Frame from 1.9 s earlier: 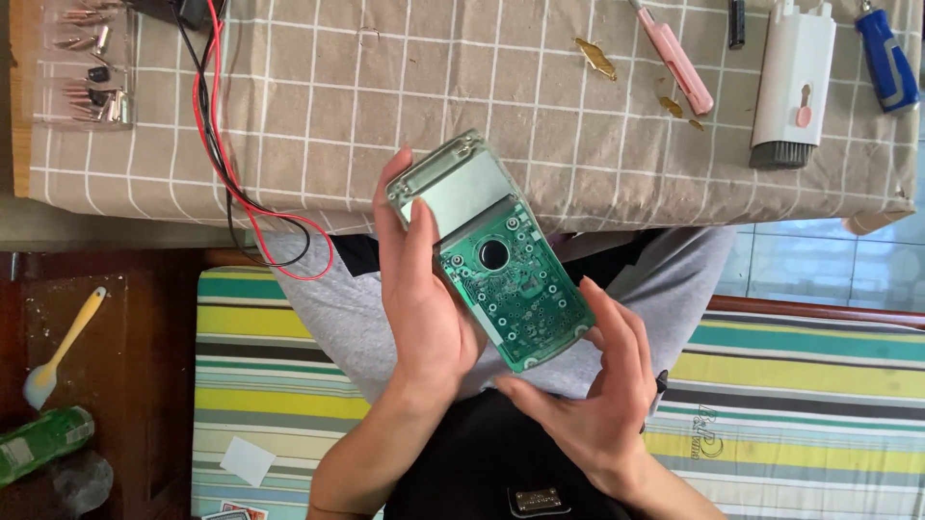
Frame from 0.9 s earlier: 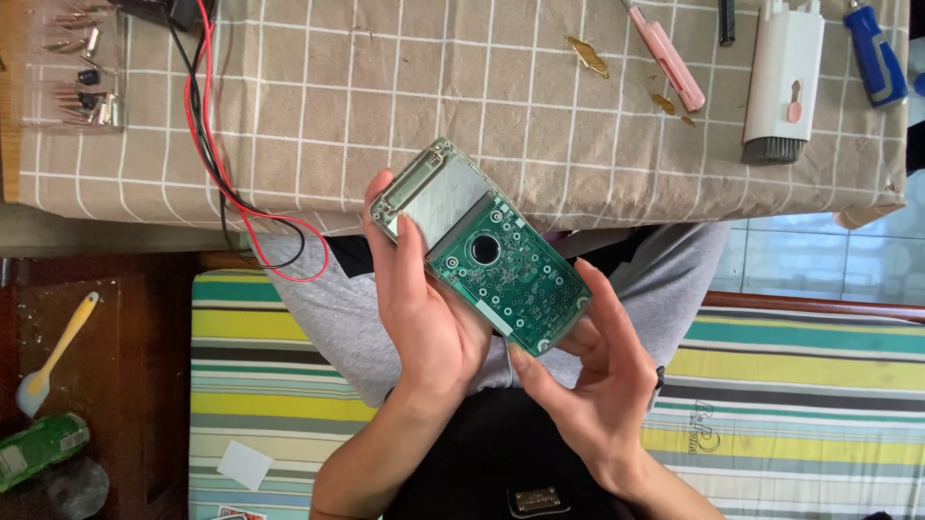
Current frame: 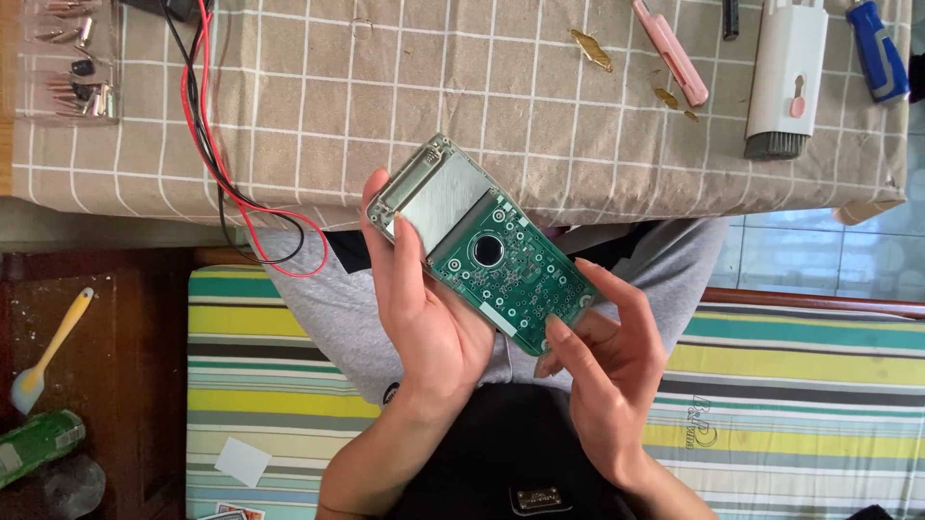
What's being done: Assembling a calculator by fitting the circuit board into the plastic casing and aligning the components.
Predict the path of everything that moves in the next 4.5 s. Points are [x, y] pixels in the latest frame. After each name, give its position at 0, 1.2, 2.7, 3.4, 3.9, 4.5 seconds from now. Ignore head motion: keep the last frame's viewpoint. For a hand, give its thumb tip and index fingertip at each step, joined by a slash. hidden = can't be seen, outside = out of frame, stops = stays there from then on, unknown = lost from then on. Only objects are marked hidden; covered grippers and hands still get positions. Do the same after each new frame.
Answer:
calculator casing with green circuit board: [481, 246] [493, 255] [475, 110] [474, 108] stops
left hand: [403, 227]/[386, 172] [476, 271]/[405, 165] [473, 149]/[373, 86] [469, 136]/[491, 90] [479, 142]/[491, 85] [496, 138]/[498, 84]
right hand: [554, 333]/[584, 268] [576, 334]/[622, 269] [558, 123]/[562, 85] [555, 116]/[542, 73] [535, 139]/[536, 74] [528, 135]/[530, 80]

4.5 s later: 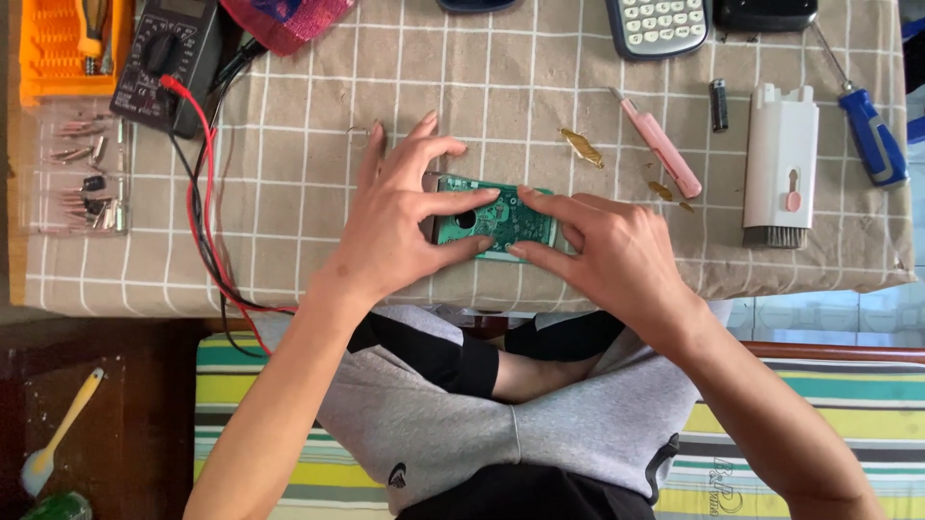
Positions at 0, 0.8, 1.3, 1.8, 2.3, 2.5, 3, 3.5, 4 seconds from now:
calculator casing with green circuit board: [474, 218] [476, 215] [477, 225] [457, 233] [430, 233] [428, 228] [433, 226] stops
left hand: [492, 247]/[492, 199] [490, 243]/[491, 198] [505, 250]/[519, 216] [512, 306]/[502, 259] [457, 300]/[473, 296] [451, 300]/[468, 292] [434, 297]/[442, 288] [447, 306]/[435, 287] [426, 266]/[419, 206]
right hand: [522, 248]/[521, 198] [544, 254]/[554, 188] [550, 273]/[556, 183] [519, 307]/[541, 245] [507, 273]/[500, 267] [502, 273]/[498, 265] [464, 292]/[463, 288] [466, 296]/[458, 288] [468, 265]/[458, 191]

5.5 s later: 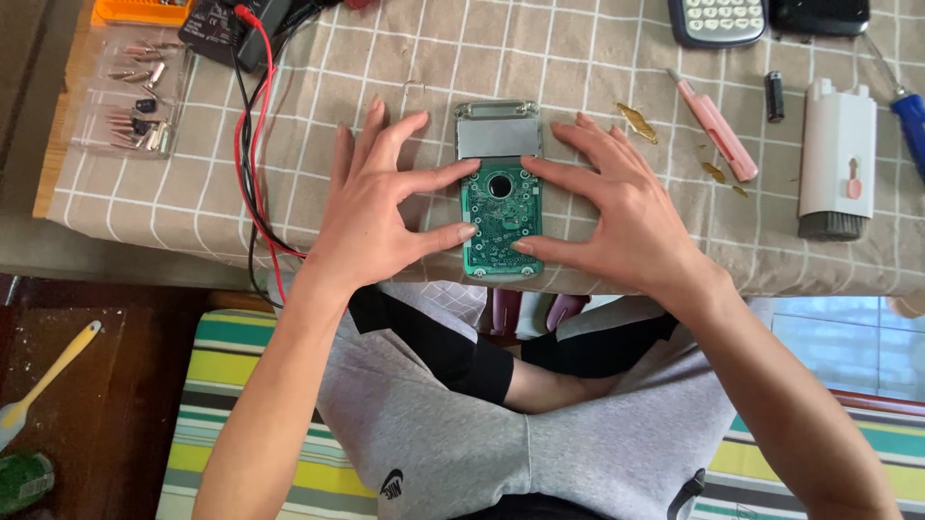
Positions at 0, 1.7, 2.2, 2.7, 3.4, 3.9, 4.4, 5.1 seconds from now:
calculator casing with green circuit board: [500, 189] [538, 167] stops
small black battery: [773, 97] [773, 97] [773, 97] [773, 97] [780, 75] [602, 266] [599, 248] [508, 87]
left hand: [470, 238]/[472, 169] [530, 267]/[559, 253] [537, 258]/[571, 245] [546, 254]/[579, 240] [554, 259]/[581, 239] [590, 285]/[599, 245] [561, 269]/[563, 242] [482, 87]/[485, 79]

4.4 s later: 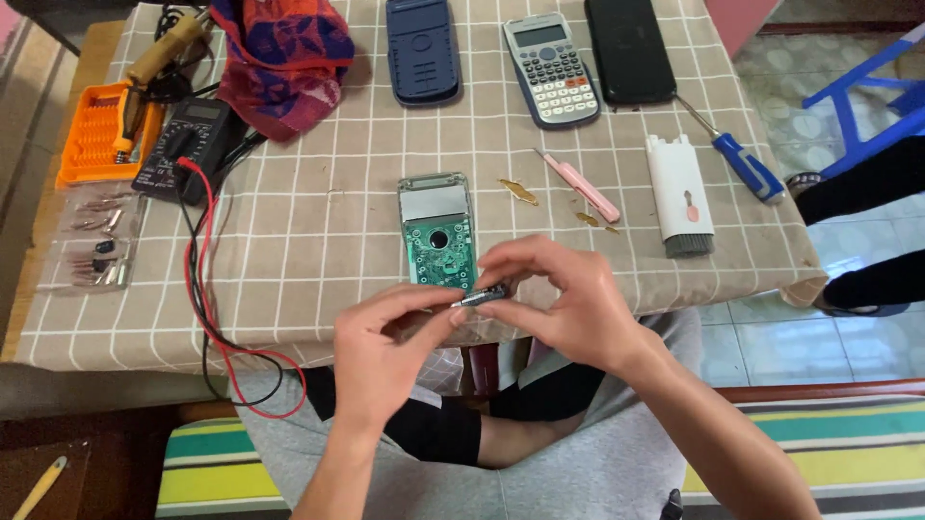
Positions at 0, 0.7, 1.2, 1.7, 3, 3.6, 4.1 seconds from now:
small black battery: [483, 295] [384, 191] [395, 189] [398, 180] [411, 182] [416, 180] [424, 177]
left hand: [463, 319]/[458, 296] [371, 194]/[371, 188] [389, 177]/[390, 178] [386, 180]/[387, 172] [399, 177]/[391, 138] [404, 183]/[407, 163] [411, 185]/[411, 174]
right hand: [487, 312]/[482, 265] [461, 197]/[463, 146] [447, 219]/[449, 164] [449, 223]/[447, 166] [444, 235]/[442, 172] [461, 339]/[443, 161] [461, 319]/[449, 156]

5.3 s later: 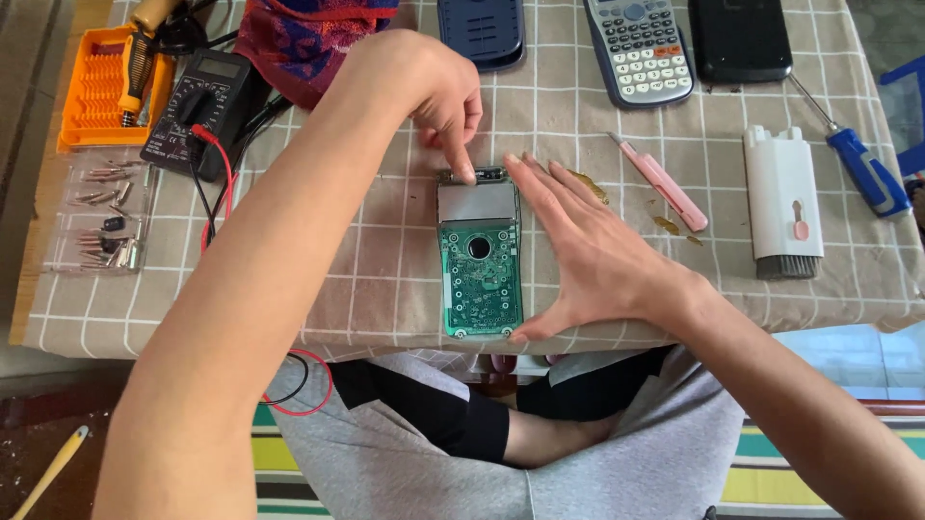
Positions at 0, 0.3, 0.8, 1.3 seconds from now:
left hand: [460, 192]/[442, 157] [461, 197]/[439, 154] [458, 252]/[431, 196] [470, 309]/[467, 211]
right hand: [515, 336]/[510, 162] [515, 335]/[509, 163] [524, 350]/[533, 143] [511, 357]/[518, 164]

